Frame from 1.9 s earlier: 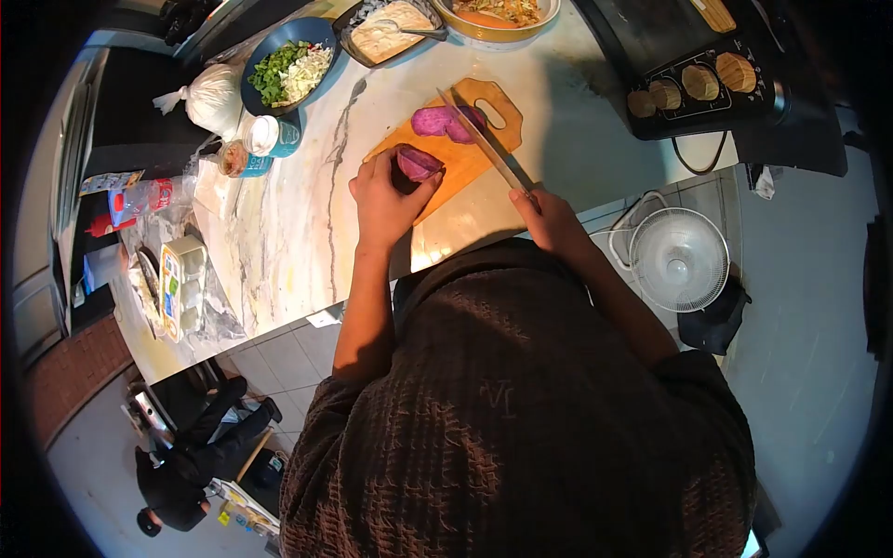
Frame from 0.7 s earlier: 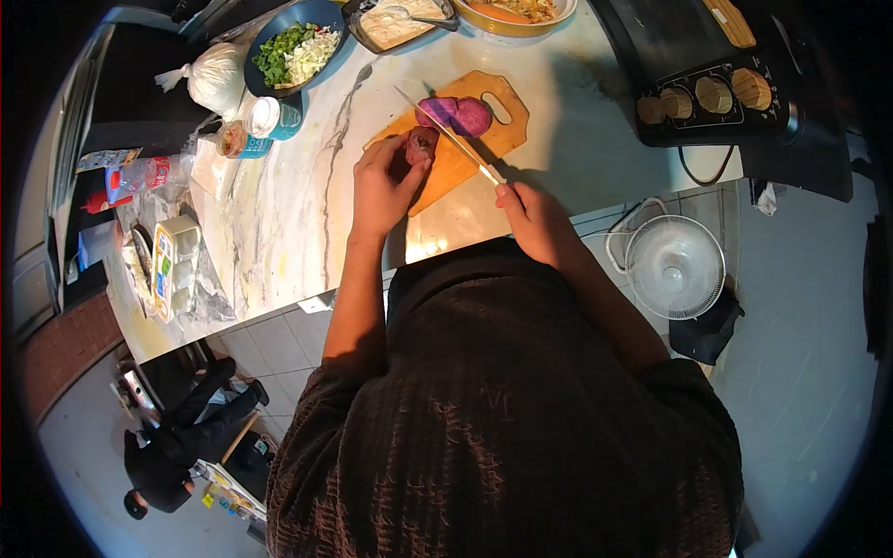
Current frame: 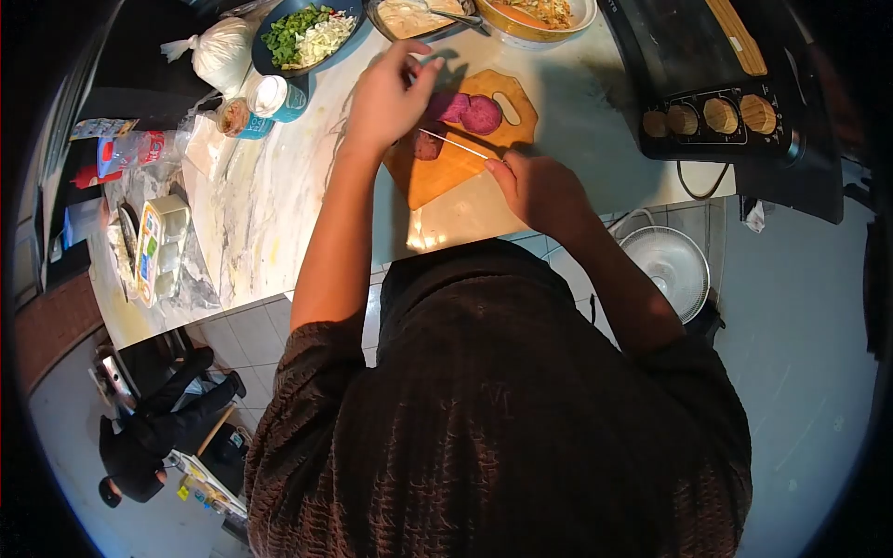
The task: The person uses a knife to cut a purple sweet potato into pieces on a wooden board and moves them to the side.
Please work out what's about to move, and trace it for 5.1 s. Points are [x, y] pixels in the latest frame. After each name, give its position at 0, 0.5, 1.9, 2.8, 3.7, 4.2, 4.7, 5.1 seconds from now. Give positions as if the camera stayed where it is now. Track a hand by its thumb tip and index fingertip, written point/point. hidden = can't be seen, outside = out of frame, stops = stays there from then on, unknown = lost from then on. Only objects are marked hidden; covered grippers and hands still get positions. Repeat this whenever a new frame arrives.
left hand: [432, 60]/[421, 54] [439, 64]/[430, 78] [437, 64]/[428, 82] [435, 66]/[429, 82] [440, 64]/[433, 84] [440, 71]/[432, 90] [394, 102]/[391, 124] [425, 161]/[406, 139]
right hand: [492, 167]/[513, 176] [491, 161]/[518, 165] [488, 156]/[511, 165] [488, 156]/[510, 166] [481, 171]/[502, 183] [479, 172]/[499, 185] [487, 172]/[500, 193] [489, 179]/[504, 195]

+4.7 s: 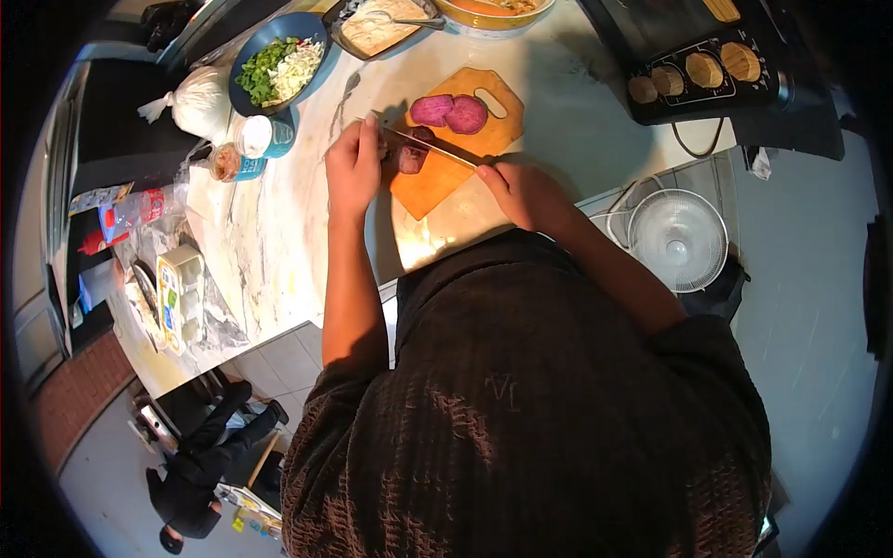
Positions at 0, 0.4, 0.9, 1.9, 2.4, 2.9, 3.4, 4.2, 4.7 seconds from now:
kitchen knife: [438, 151] [440, 153] [448, 145] [468, 139] [438, 162] [432, 167] stops
purple sweet potato chunk: [410, 158] [410, 161] [391, 163] [390, 180] [414, 163] stops
left hand: [375, 120]/[379, 142] [419, 171]/[396, 153] [396, 176]/[377, 161] [393, 189]/[380, 172] [423, 174]/[400, 163] [425, 173]/[401, 167] [423, 175]/[402, 169] [430, 68]/[419, 96] [422, 70]/[416, 101]
right hand: [482, 171]/[500, 188] [485, 177]/[504, 190] [494, 174]/[503, 197] [507, 172]/[509, 199] [480, 193]/[498, 202] [476, 197]/[492, 204] [468, 199]/[492, 208] stops

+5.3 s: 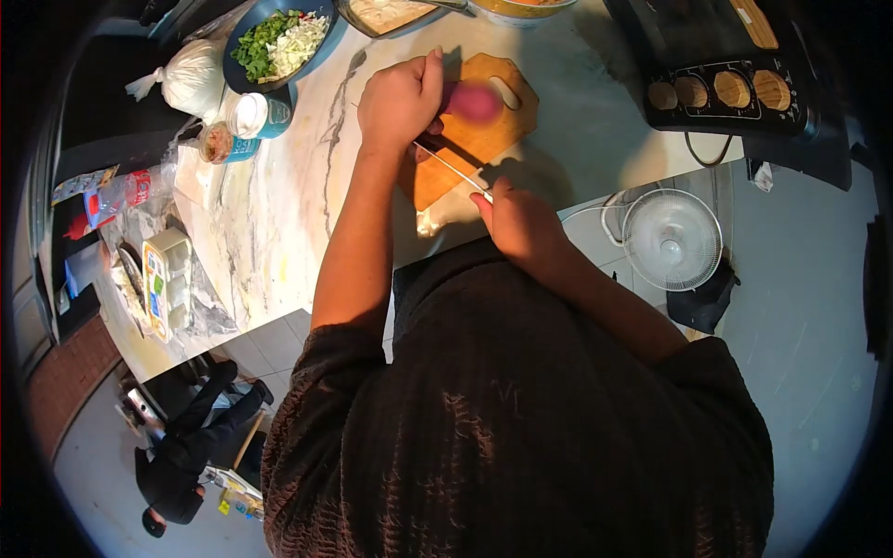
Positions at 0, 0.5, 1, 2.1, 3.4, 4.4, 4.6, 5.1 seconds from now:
kitchen knife: [449, 166] [446, 165] [446, 164] [460, 147] [522, 125] [534, 114] [541, 116] [519, 118]
thick purple sweet potato piece: hidden hidden hidden [429, 140] [429, 140] [427, 143] [424, 141] [405, 142]
left hand: [440, 54]/[430, 85] [436, 56]/[429, 83] [435, 56]/[429, 79] [410, 160]/[401, 160] [410, 109]/[404, 99] [458, 146]/[419, 102] [438, 150]/[410, 119] [408, 158]/[388, 125]
right hand: [473, 200]/[500, 199] [472, 203]/[499, 202] [472, 203]/[494, 199] [487, 191]/[508, 197] [539, 179]/[553, 192] [549, 165]/[560, 179] [555, 169]/[564, 183] [539, 169]/[552, 181]

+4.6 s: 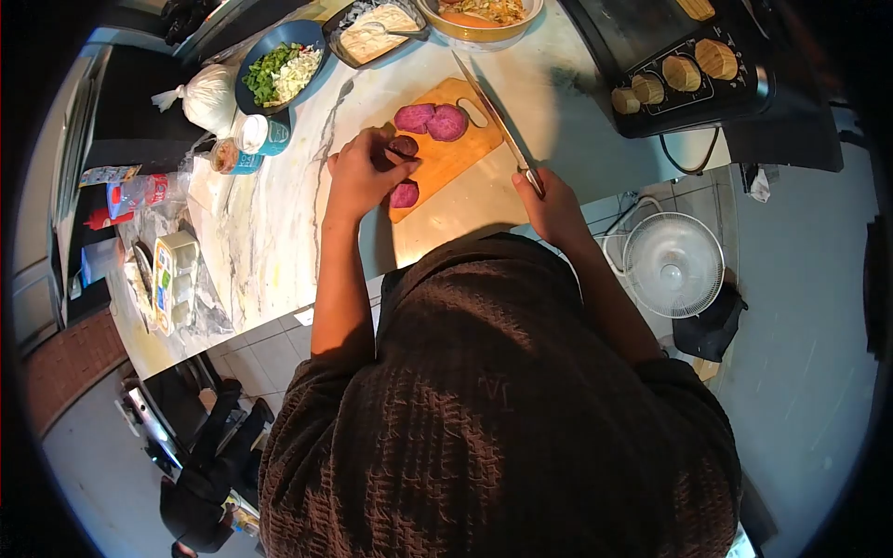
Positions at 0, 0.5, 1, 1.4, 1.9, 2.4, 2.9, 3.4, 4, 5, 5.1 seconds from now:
kitchen knife: [502, 130] [481, 132] [452, 141] [453, 139] [459, 142] [469, 139] [463, 147] [457, 152] [440, 174] stops
thick purple sweet potato piece: [396, 158] [378, 158] [375, 162] stops
purple sweet potato end piece: [403, 145] [403, 145] [403, 145] [403, 145] [403, 145] [407, 143] [416, 153] [427, 165] [427, 165] hidden hidden
left hand: [409, 165]/[386, 139] [383, 173]/[366, 144] [380, 180]/[361, 158] [402, 215]/[390, 182] [397, 187]/[374, 192] [400, 157]/[396, 146] [424, 178]/[406, 164] [428, 183]/[410, 172] [427, 180]/[409, 171] [460, 91]/[442, 107] [459, 90]/[442, 107]
right hand: [517, 177]/[530, 193] [500, 178]/[518, 191] [479, 182]/[500, 194] [484, 184]/[504, 198] [488, 187]/[509, 201] [495, 187]/[513, 203] [491, 188]/[507, 206] [488, 196]/[503, 212] [476, 209]/[491, 219] [469, 212]/[490, 214] [469, 212]/[489, 214]

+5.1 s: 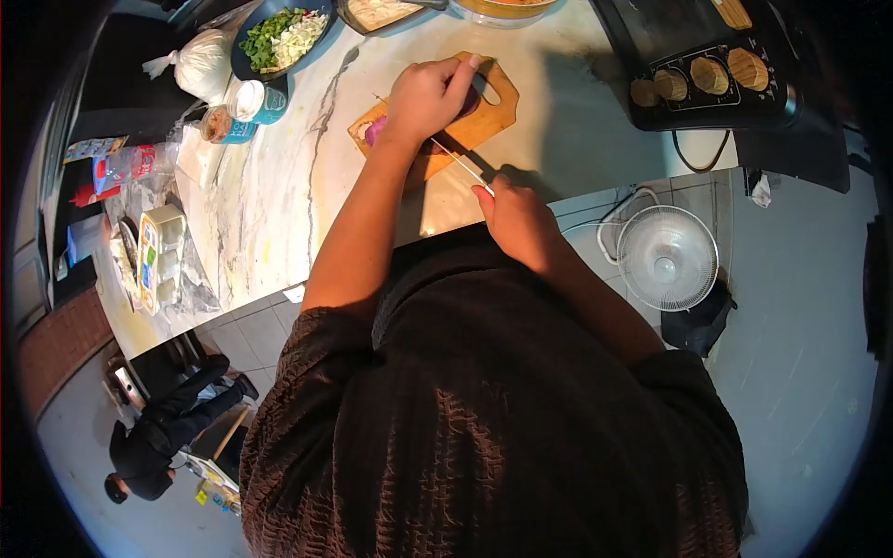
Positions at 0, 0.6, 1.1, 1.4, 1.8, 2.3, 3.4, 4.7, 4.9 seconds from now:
kitchen knife: [449, 153] [452, 155] [453, 153] [451, 153] [458, 157] [460, 155] [462, 157] [505, 112] [508, 110]
left hand: [477, 64]/[456, 81] [456, 54]/[447, 75] [457, 55]/[447, 75] [438, 52]/[437, 75] [460, 62]/[451, 82] [459, 59]/[451, 81] [463, 60]/[452, 80] [416, 123]/[407, 120] [430, 130]/[418, 111]
right hand: [477, 192]/[497, 196] [476, 191]/[498, 196] [477, 189]/[499, 195] [477, 185]/[500, 186] [484, 187]/[505, 185] [484, 186]/[504, 184] [483, 185]/[508, 184] [524, 152]/[532, 171] [527, 148]/[533, 168]

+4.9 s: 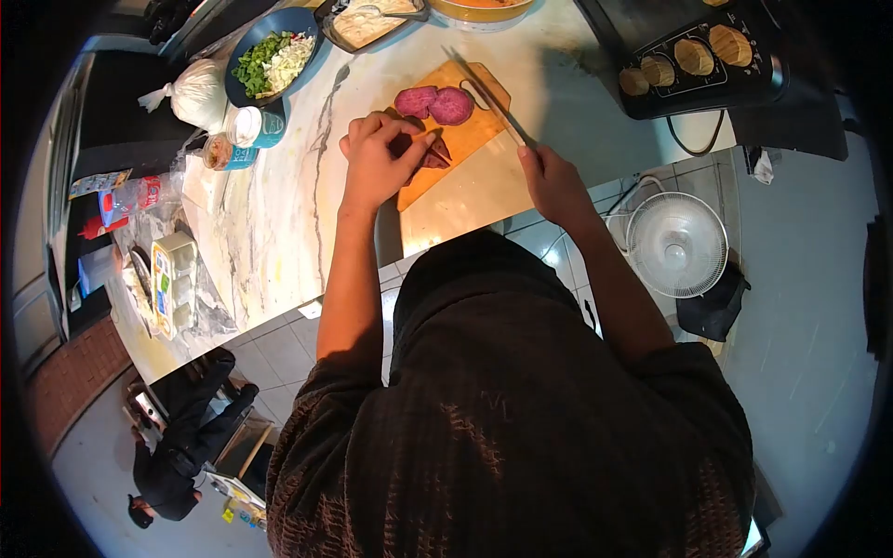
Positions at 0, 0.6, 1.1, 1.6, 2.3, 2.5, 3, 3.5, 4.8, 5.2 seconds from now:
kitchen knife: [500, 113] [491, 125] [494, 111] [502, 103] [503, 101] [505, 108] [486, 119] [470, 153] [461, 128] [461, 130]
thick purple sweet potato piece: hidden [390, 115] hidden hidden hidden hidden [379, 148] [379, 148] hidden hidden
round purple sweet potato slice: [451, 106] [451, 106] [442, 112] [429, 100] [444, 102] [447, 114] [388, 106] [366, 112] [445, 111] [445, 111]
left hand: [426, 140]/[412, 123] [392, 119]/[385, 119] [456, 130]/[438, 97] [414, 98]/[415, 95] [429, 98]/[423, 88] [428, 107]/[417, 98] [369, 102]/[372, 103] [348, 106]/[350, 101] [404, 100]/[396, 109] [418, 88]/[408, 108]
right hand: [522, 149]/[530, 168] [515, 157]/[529, 181] [516, 146]/[533, 167] [526, 142]/[542, 160] [527, 140]/[543, 155] [532, 144]/[548, 161] [522, 158]/[532, 173] [510, 177]/[524, 184] [496, 167]/[511, 175] [492, 169]/[509, 177]

